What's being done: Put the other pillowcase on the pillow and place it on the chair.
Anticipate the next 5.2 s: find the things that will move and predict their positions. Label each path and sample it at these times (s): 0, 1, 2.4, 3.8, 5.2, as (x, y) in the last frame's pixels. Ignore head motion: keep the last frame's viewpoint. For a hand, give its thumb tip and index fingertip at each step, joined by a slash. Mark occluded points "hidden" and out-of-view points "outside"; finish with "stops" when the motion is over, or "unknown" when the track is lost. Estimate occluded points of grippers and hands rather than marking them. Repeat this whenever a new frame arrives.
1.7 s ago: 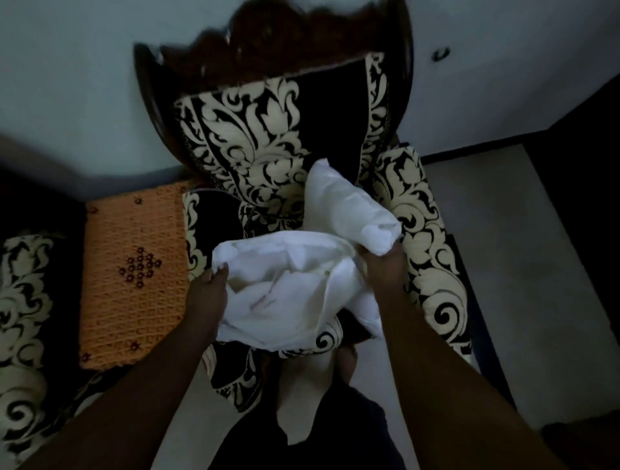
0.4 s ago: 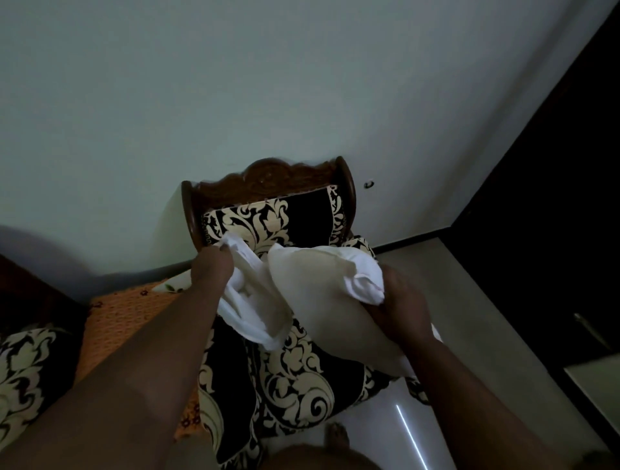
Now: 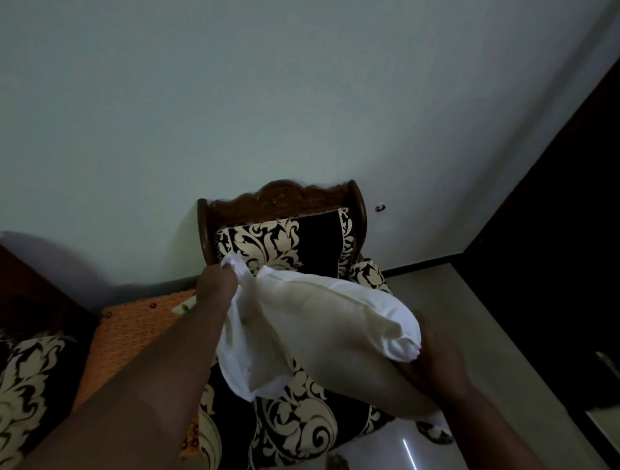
white pillow: (339, 334) (348, 364) (317, 326) (311, 349) (308, 285)
white floral pillowcase: (247, 334) (292, 260) (274, 241) (310, 245) hidden
left hand: (227, 267)/(225, 277) (339, 277)/(333, 289) (291, 246)/(288, 243) (321, 280)/(326, 275) (293, 256)/(281, 247)
right hand: (396, 337)/(407, 313) (326, 297)/(333, 292) (323, 323)/(325, 272) (318, 288)/(316, 291) (344, 267)/(352, 251)

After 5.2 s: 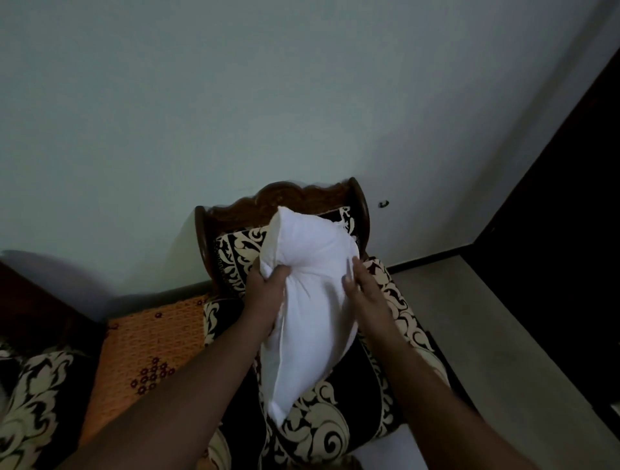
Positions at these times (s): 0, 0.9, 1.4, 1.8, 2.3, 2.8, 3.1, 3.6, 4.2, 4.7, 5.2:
white pillow: (305, 296) (369, 270) (367, 267) (311, 259) (308, 296) (308, 321) (292, 390) (278, 342) (276, 342) (264, 352) (242, 354)
white floral pillowcase: hidden (311, 255) (315, 273) (271, 262) (359, 265) (361, 275) (305, 314) (309, 335) (303, 327) stops
left hand: (288, 266)/(276, 256) (286, 314)/(279, 316) (327, 347)/(313, 358) (348, 268)/(299, 250) (294, 287)/(276, 271) (290, 304)/(287, 286) (325, 345)/(308, 312) (284, 359)/(248, 354) (280, 342)/(245, 349) (262, 363)/(237, 356) (210, 351)/(188, 351)
right hand: (341, 276)/(350, 258) (386, 286)/(395, 270) (392, 278)/(399, 262) (311, 299)/(333, 263) (359, 303)/(356, 300) (360, 296)/(354, 298) (307, 326)/(305, 316) (316, 367)/(320, 366) (316, 348)/(316, 347) (310, 350)/(310, 356) (297, 348)/(305, 360)

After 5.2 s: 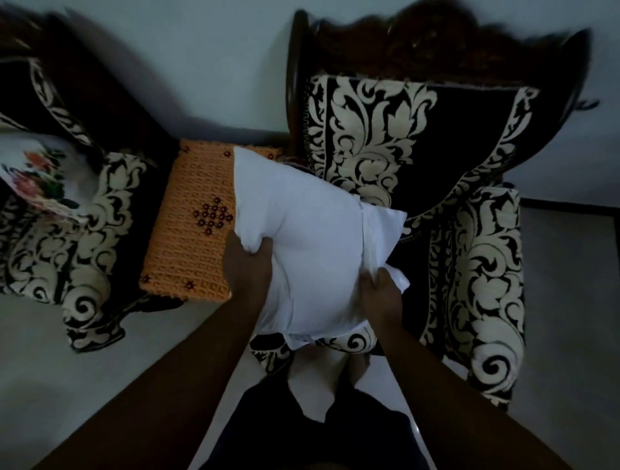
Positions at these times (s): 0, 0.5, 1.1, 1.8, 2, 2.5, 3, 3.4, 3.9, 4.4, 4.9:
white pillow: (302, 252) (287, 251) (269, 276) (288, 296) (281, 284) (284, 232) (260, 194) (273, 208) (268, 219) (253, 186) (338, 178)
white floral pillowcase: (382, 247) (399, 228) (429, 239) (407, 282) (421, 239) (413, 177) (429, 163) (431, 172) (372, 225) (366, 230) (258, 208)
left hand: (268, 236)/(244, 223) (257, 265)/(244, 233) (258, 237)/(223, 185) (307, 269)/(291, 219) (305, 252)/(283, 206) (274, 200)/(250, 179) (231, 157)/(212, 124) (223, 175)/(226, 168) (260, 210)/(220, 175) (229, 178)/(191, 163) (340, 284)/(325, 250)
right hand: (366, 269)/(369, 283) (369, 254)/(375, 271) (364, 207)/(369, 218) (392, 179)/(389, 189) (377, 172)/(371, 184) (374, 216)/(374, 241) (367, 240)/(383, 265) (404, 234)/(397, 253) (368, 279)/(375, 281) (307, 283)/(313, 291) (297, 222)/(402, 179)

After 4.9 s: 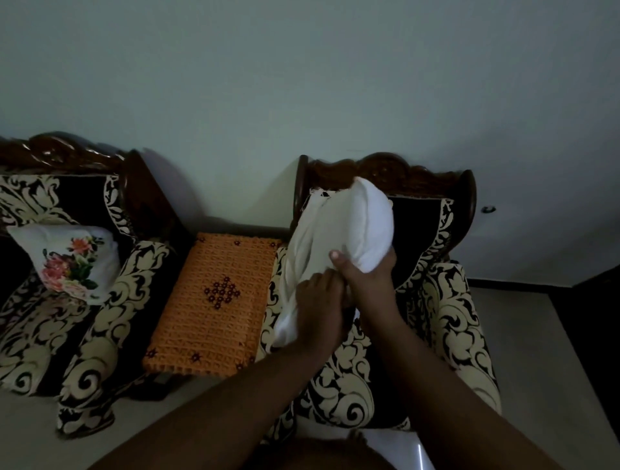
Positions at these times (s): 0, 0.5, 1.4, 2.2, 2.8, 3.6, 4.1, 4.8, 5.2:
white pillow: (351, 233) (355, 297) (335, 315) (316, 317) (325, 281) (317, 267) (284, 333) (325, 262) (344, 239)
white floral pillowcase: (298, 257) (291, 246) (283, 219) (311, 200) (347, 188) (274, 244) (222, 289) (274, 244) (293, 234)
left hand: (351, 305)/(341, 281) (309, 231)/(273, 221) (312, 243)/(304, 232) (326, 229)/(314, 224) (276, 254)/(264, 252) (243, 272)/(249, 273) (254, 293)/(254, 306) (286, 264)/(266, 251) (271, 281)/(268, 278)
right hand: (335, 250)/(381, 236) (381, 300)/(385, 289) (341, 272)/(366, 248) (330, 258)/(325, 257) (378, 236)/(376, 225) (359, 212)/(365, 224) (295, 310)/(291, 331) (305, 271)/(309, 271) (325, 252)/(337, 242)

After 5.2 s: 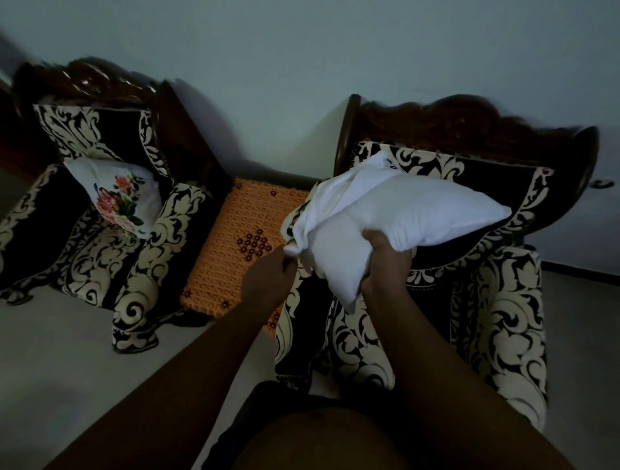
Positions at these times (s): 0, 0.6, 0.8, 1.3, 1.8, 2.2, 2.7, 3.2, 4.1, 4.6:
white pillow: (387, 221) (344, 210) (321, 207) (288, 239) (295, 257) (314, 311) (304, 302) (294, 270) (267, 264) (276, 279)
white floral pillowcase: (325, 204) (283, 245) (279, 260) (250, 265) (247, 266) (269, 246) (276, 236) (282, 259) (307, 258) (301, 262)
left hand: (292, 258)/(292, 253) (284, 304)/(287, 306) (284, 317)/(282, 318) (251, 233)/(250, 230) (256, 221)/(255, 221) (274, 231)/(279, 230) (271, 207)/(272, 200) (273, 251)/(265, 250) (289, 268)/(230, 244) (288, 265)/(265, 227)
right hand: (360, 235)/(378, 221) (326, 228)/(345, 222) (310, 230)/(321, 226) (281, 289)/(313, 258) (283, 262)/(320, 230) (302, 278)/(311, 266) (295, 249)/(303, 241) (267, 279)/(285, 238) (318, 259)/(312, 270) (307, 261)/(313, 267)

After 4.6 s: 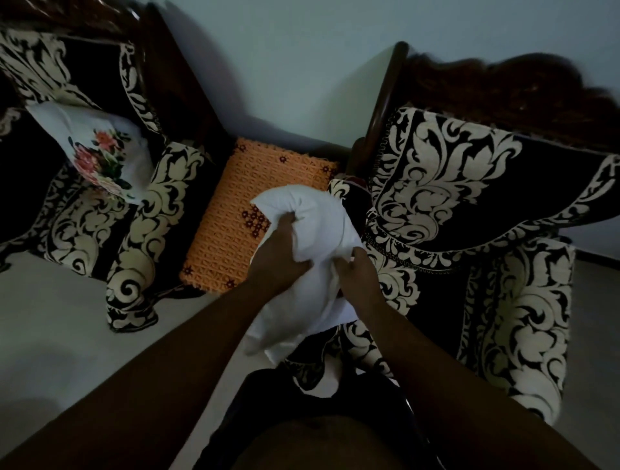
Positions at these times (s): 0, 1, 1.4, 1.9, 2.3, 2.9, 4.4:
white pillow: (300, 276) (306, 299) (313, 299) (317, 287) (313, 276) (324, 277) (366, 243)
white floral pillowcase: (329, 257) (332, 277) (338, 277) (338, 274) (342, 273) (343, 283) (315, 264)
left hand: (316, 261)/(288, 213) (338, 259)/(331, 210) (350, 245)/(339, 203) (351, 232)/(331, 184) (348, 329)/(283, 258) (340, 329)/(308, 259) (315, 278)/(314, 264)
right hand: (336, 254)/(342, 262) (348, 209)/(341, 204) (363, 216)/(360, 229) (350, 240)/(359, 244) (359, 281)/(356, 301) (341, 342)/(341, 354) (330, 280)/(388, 221)

